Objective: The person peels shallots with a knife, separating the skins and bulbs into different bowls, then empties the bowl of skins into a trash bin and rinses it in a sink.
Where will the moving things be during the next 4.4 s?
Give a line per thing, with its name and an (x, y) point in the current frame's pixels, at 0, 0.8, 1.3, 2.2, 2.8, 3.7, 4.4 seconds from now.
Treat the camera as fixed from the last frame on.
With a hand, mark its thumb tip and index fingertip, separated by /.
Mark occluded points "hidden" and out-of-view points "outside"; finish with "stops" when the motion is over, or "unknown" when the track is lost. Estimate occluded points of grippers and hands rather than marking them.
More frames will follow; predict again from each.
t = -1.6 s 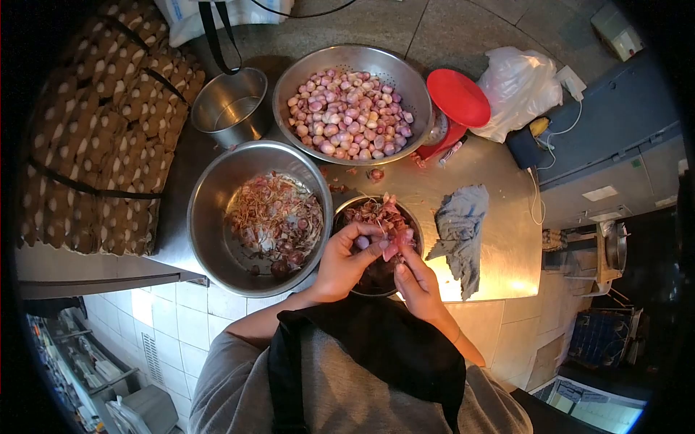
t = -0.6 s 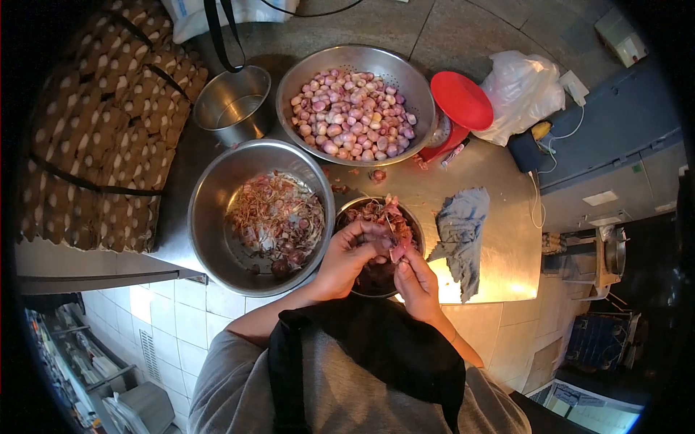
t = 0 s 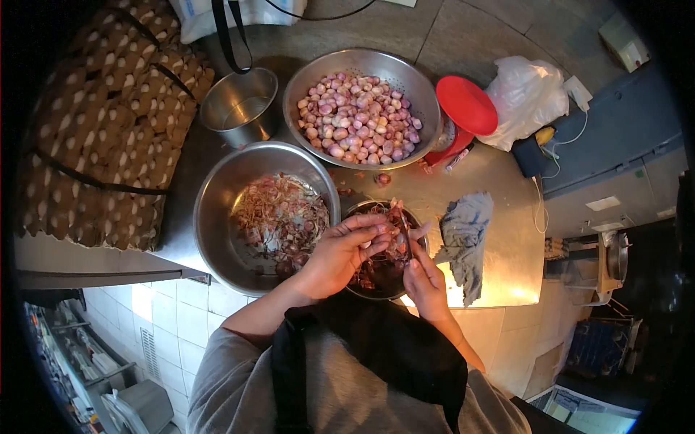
small kitchen knife: (407, 234) (414, 231) (411, 236) (404, 235) (401, 250) (376, 244) (386, 233)
small purple shallot: (389, 232) (394, 239) (401, 251) hidden hidden hidden hidden
small purple shallot: hidden hidden hidden hidden (310, 211) (383, 262) (388, 252)
left hand: (372, 231)/(382, 220) (383, 240)/(391, 229) (390, 252)/(398, 243) (291, 226)/(294, 222) (314, 220)/(312, 211) (379, 256)/(383, 241) (380, 256)/(376, 227)
right hand: (412, 263)/(407, 240) (418, 257)/(414, 231) (411, 257)/(410, 236) (408, 258)/(406, 232) (405, 271)/(400, 245) (392, 271)/(394, 251) (397, 263)/(396, 250)

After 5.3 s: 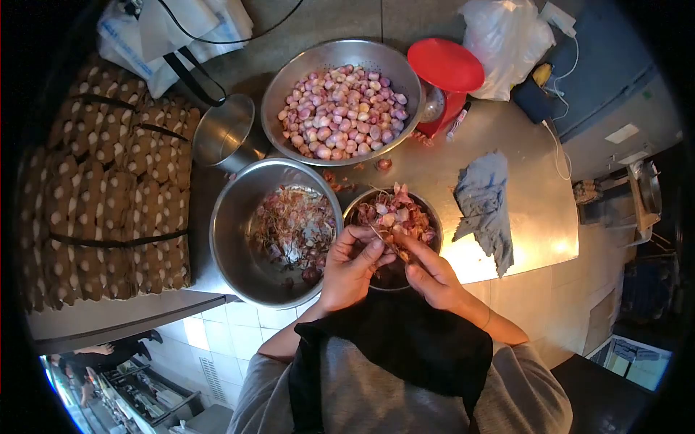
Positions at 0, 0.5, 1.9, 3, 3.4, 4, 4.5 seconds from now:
small kitchen knife: (384, 241) (392, 240) (386, 238) (396, 236) (395, 231) (387, 242) (397, 239)
left hand: (373, 244)/(371, 236) (389, 261)/(383, 244) (376, 253)/(369, 242) (374, 246)/(376, 228) (378, 251)/(380, 230) (379, 248)/(380, 231) (380, 248)/(374, 229)
right hand: (408, 269)/(398, 237) (413, 265)/(404, 251) (402, 266)/(390, 239) (412, 263)/(399, 237) (410, 260)/(400, 240) (407, 267)/(398, 238) (410, 261)/(401, 233)

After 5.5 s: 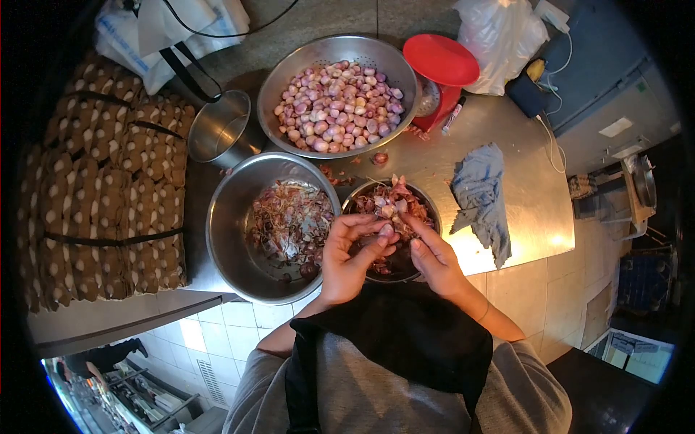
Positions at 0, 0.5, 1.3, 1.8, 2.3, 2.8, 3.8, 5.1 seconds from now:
small kitchen knife: (405, 228) (387, 230) (391, 225) (387, 232) (402, 222) (422, 205) (401, 212) (403, 216)
left hand: (383, 240)/(372, 220) (379, 238)/(376, 226) (385, 246)/(378, 232) (383, 247)/(376, 234) (383, 240)/(381, 228) (384, 240)/(377, 219) (313, 215)/(314, 197) (276, 241)/(278, 217)
right hand: (413, 243)/(406, 219) (405, 256)/(397, 227) (411, 249)/(396, 227) (406, 259)/(398, 230) (423, 240)/(398, 227) (440, 224)/(419, 208) (417, 233)/(397, 223) (416, 236)/(400, 229)

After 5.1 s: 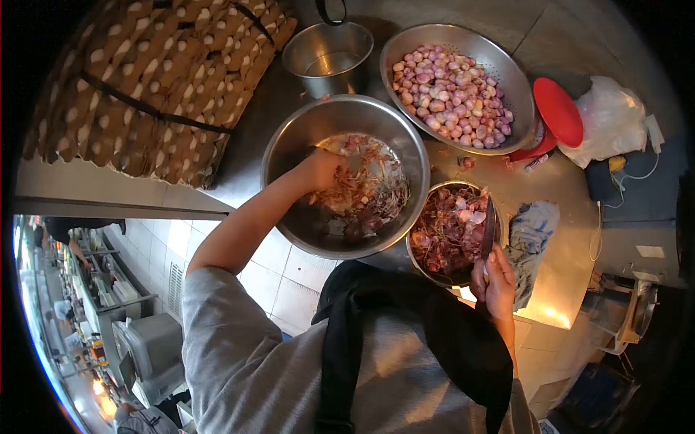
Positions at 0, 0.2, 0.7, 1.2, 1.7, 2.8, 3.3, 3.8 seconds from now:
small kitchen knife: (489, 230) (486, 223) (486, 213) (488, 226) (492, 235) (489, 225) (499, 224) (471, 224)
large pale pink shallot: hidden hidden hidden hidden (393, 149) (478, 239) (468, 227) (464, 222)
left hand: (337, 189)/(349, 166) (355, 172)/(357, 151) (367, 206)/(375, 201) (376, 189)/(385, 164) (402, 155)/(397, 144) (476, 253)/(475, 230) (463, 226)/(473, 211) (460, 219)/(463, 201)
right hand: (493, 254)/(478, 240) (492, 248)/(477, 233) (492, 236)/(477, 220) (490, 254)/(479, 234) (496, 264)/(485, 242) (495, 257)/(488, 238) (503, 249)/(496, 242) (481, 273)/(481, 242)

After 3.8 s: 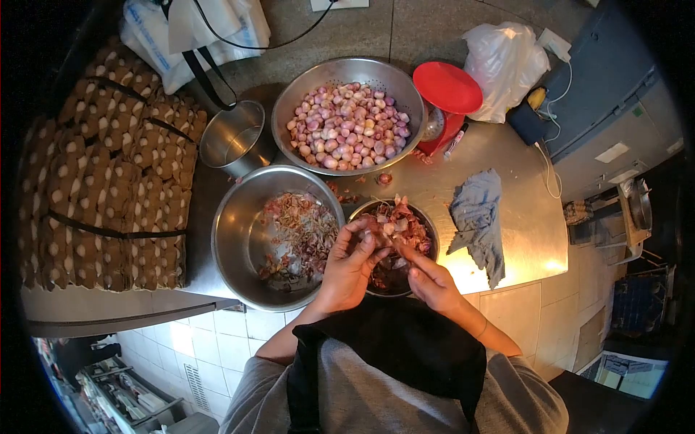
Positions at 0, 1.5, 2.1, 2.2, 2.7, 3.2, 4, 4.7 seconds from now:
small kitchen knife: (382, 235) (403, 241) (412, 231) (403, 236) (407, 237) (393, 245) (400, 244) (411, 230)
large pale pink shallot: (371, 238) (391, 245) (379, 240) (381, 242) (383, 243) (383, 247) (386, 243) (382, 238)
left hand: (365, 237)/(365, 220) (396, 254)/(384, 226) (374, 245)/(374, 225) (377, 245)/(380, 227) (376, 244)/(378, 237) (379, 247)/(376, 239) (385, 248)/(382, 232) (375, 242)/(379, 226)
right hand: (410, 273)/(401, 246) (410, 255)/(409, 248) (423, 257)/(415, 229) (419, 262)/(409, 236) (421, 261)/(409, 236) (410, 267)/(405, 240) (414, 263)/(402, 239) (425, 255)/(413, 234)

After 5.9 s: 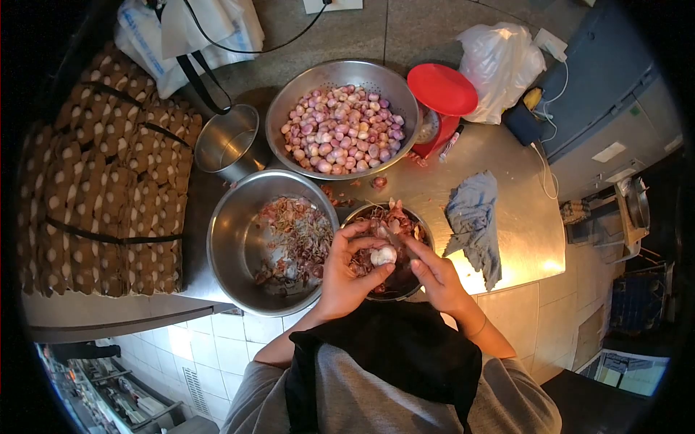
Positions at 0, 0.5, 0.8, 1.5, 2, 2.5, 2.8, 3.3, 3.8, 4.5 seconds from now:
small kitchen knife: (395, 242) (397, 245) (388, 246) (403, 237) (387, 246) (395, 241) (387, 238) (459, 216) (389, 248) (392, 253)
large pale pink shallot: (382, 255) (376, 238) (379, 249) (379, 247) (379, 248) (385, 247) (383, 250) (384, 243) (378, 251) (382, 243)
left hand: (390, 266)/(369, 225) (375, 247)/(371, 227) (384, 260)/(370, 241) (383, 260)/(366, 240) (381, 258)/(379, 234) (385, 258)/(383, 233) (389, 260)/(377, 229) (376, 248)/(381, 230) (383, 260)/(382, 238) (372, 250)/(376, 234)
right hand: (414, 264)/(408, 239) (413, 272)/(401, 245) (404, 270)/(401, 240) (414, 258)/(408, 235) (405, 270)/(401, 238) (410, 265)/(400, 238) (405, 260)/(393, 238) (463, 231)/(462, 221) (407, 273)/(405, 241) (408, 276)/(405, 242)

